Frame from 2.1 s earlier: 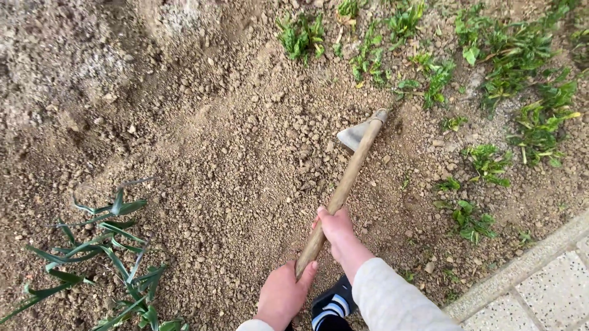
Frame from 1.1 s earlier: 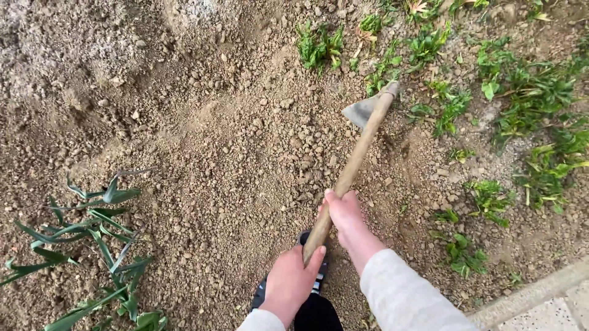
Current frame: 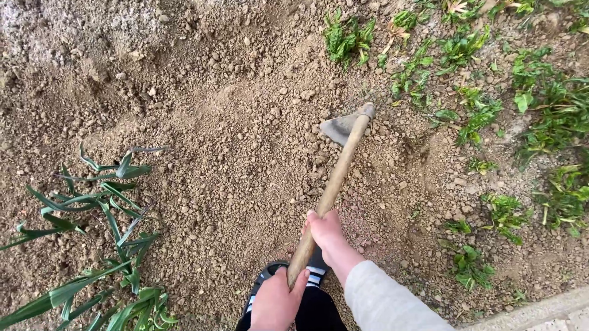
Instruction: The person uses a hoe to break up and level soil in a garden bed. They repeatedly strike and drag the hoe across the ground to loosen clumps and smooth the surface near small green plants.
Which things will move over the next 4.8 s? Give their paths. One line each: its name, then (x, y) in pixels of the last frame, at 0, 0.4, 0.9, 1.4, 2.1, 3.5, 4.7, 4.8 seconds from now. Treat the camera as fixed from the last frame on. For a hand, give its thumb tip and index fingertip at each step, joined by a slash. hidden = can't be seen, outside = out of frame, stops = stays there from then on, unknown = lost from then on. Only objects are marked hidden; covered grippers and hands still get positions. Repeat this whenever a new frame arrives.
wooden-handled hoe: (337, 177) (339, 151) (319, 184) (342, 159) (336, 144) (327, 154) (342, 132) (345, 119)
left hand: (308, 271)/(290, 285) (313, 253)/(302, 270) (297, 275)/(284, 292) (305, 259)/(293, 273) (312, 244)/(301, 260) (312, 239)/(301, 257) (331, 234)/(324, 253) (329, 229)/(321, 245)
right hand: (310, 211)/(313, 216) (313, 192)/(315, 197) (296, 215)/(299, 221) (309, 200)/(312, 203) (310, 184)/(315, 187) (307, 189)/(311, 193) (324, 164)/(328, 167) (326, 156)/(330, 158)

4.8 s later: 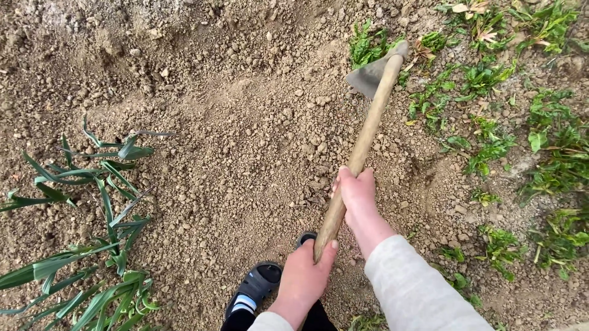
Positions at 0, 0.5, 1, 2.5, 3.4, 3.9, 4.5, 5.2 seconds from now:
wooden-handled hoe: (367, 134) (357, 149) (388, 110) (356, 159) (359, 209) (378, 218) (375, 226) (372, 233)
left hand: (335, 243)/(324, 256) (333, 257)/(318, 253) (358, 230)/(342, 226) (337, 248)/(324, 234) (297, 295)/(295, 280) (306, 306)/(302, 286) (313, 315)/(306, 294) (322, 300)/(306, 290)
right hand: (342, 169)/(346, 171) (332, 179)/(340, 180) (357, 153)/(366, 152) (334, 188)/(347, 182) (324, 233)/(327, 236) (337, 241)/(343, 246) (337, 246)/(343, 250) (334, 248)/(337, 250)

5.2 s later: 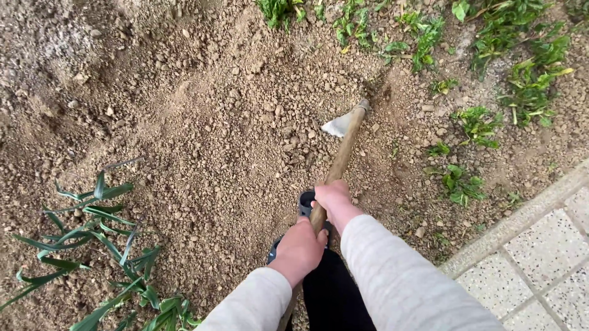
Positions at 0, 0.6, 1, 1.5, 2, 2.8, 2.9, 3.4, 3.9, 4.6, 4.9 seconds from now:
wooden-handled hoe: (343, 156) (340, 166) (375, 164) (353, 186) (384, 168) (393, 177) (394, 178) (377, 206) (387, 211) (397, 174) (359, 184)
left hand: (323, 232)/(308, 232) (323, 237)/(302, 236) (330, 260)/(311, 255) (333, 269)/(315, 271) (338, 262)/(323, 253) (350, 258)/(330, 262) (352, 258)/(331, 262) (346, 277)/(326, 280) (355, 276)/(336, 278) (360, 252)/(340, 257) (345, 257)/(329, 266)
right hand: (317, 186)/(323, 188) (313, 196)/(323, 193) (340, 186)/(346, 189) (333, 198)/(334, 202) (352, 191)/(356, 194) (361, 200)/(364, 202) (362, 200)/(365, 204) (353, 222)/(353, 225) (363, 223)/(364, 226) (367, 193)/(370, 195) (340, 203)/(340, 206)

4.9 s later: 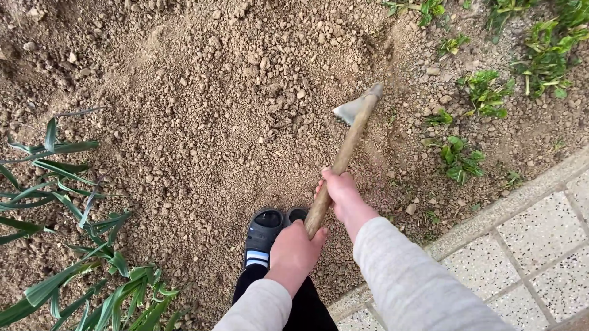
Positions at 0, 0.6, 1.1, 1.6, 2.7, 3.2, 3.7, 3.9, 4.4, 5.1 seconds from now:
wooden-handled hoe: (348, 148) (355, 121) (340, 144) (338, 170) (296, 142) (288, 87) (263, 104) (263, 82) (252, 93) (248, 57)
left hand: (326, 229)/(308, 238) (320, 219)/(300, 228) (316, 224)/(297, 234) (302, 254)/(283, 261) (270, 219)/(254, 230) (241, 184)/(225, 190) (238, 190)/(222, 201) (238, 184)/(222, 194) (238, 174)/(227, 188) (232, 157)/(224, 174)
right hand: (325, 169)/(325, 173) (323, 152)/(325, 157) (314, 166)/(313, 170) (311, 193)/(313, 198) (274, 163)/(277, 168) (257, 115)/(266, 123) (237, 132)/(240, 135) (232, 118)/(238, 120) (232, 122)/(237, 122) (225, 104)/(238, 104)

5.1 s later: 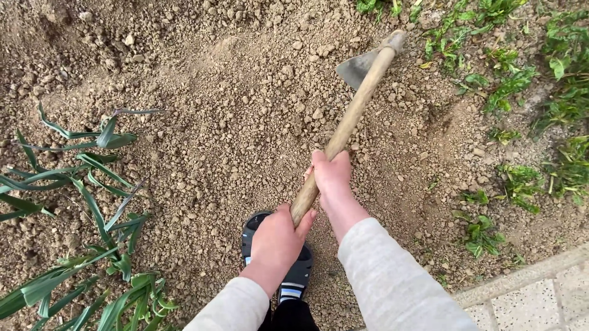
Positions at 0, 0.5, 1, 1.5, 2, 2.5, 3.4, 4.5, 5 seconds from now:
wooden-handled hoe: (351, 120) (323, 140) (324, 116) (322, 121) (290, 135) (294, 127) (280, 145) (355, 169) (346, 196)
left hand: (313, 213)/(292, 222) (297, 225)/(278, 237) (296, 210)/(278, 222) (291, 218)/(273, 230) (273, 220)/(259, 235) (266, 225)/(251, 237) (261, 236)/(247, 247) (313, 266)/(291, 273) (319, 277)/(297, 288)
right hand: (314, 155)/(322, 156) (295, 170)/(301, 171) (292, 155)/(299, 156) (290, 160)/(295, 159) (267, 165)/(275, 164) (265, 166)/(272, 164) (254, 183)/(262, 180) (319, 205)/(325, 204) (317, 221)/(319, 221)

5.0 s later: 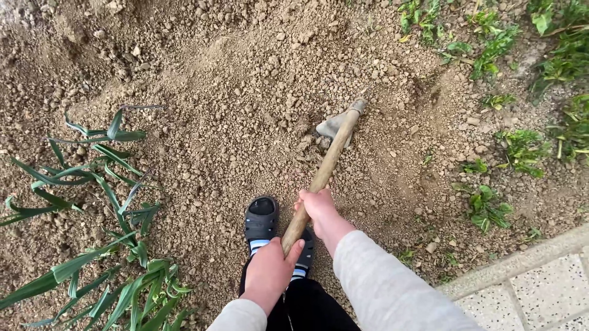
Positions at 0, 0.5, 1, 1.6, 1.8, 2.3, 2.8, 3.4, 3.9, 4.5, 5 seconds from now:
wooden-handled hoe: (327, 167) (353, 144) (331, 181) (368, 159) (340, 177) (375, 161) (359, 177) (409, 178) (366, 214) (444, 221) (403, 238)
left hand: (302, 242)/(284, 256) (316, 238)/(294, 245) (305, 254)/(289, 267) (308, 249)/(293, 241) (303, 254)/(291, 248) (321, 246)/(306, 240) (321, 247)/(305, 245) (341, 265)/(324, 254) (314, 285)/(304, 276) (361, 294)/(350, 280) (342, 305)/(333, 295)
right hand: (302, 193)/(304, 194) (318, 184)/(325, 181) (307, 207)/(310, 207) (321, 195)/(330, 194) (307, 203)/(313, 203) (341, 183)/(340, 191) (338, 190)/(334, 198) (377, 193)/(368, 202) (344, 217)/(339, 224) (400, 227)/(406, 234) (368, 243)/(373, 247)

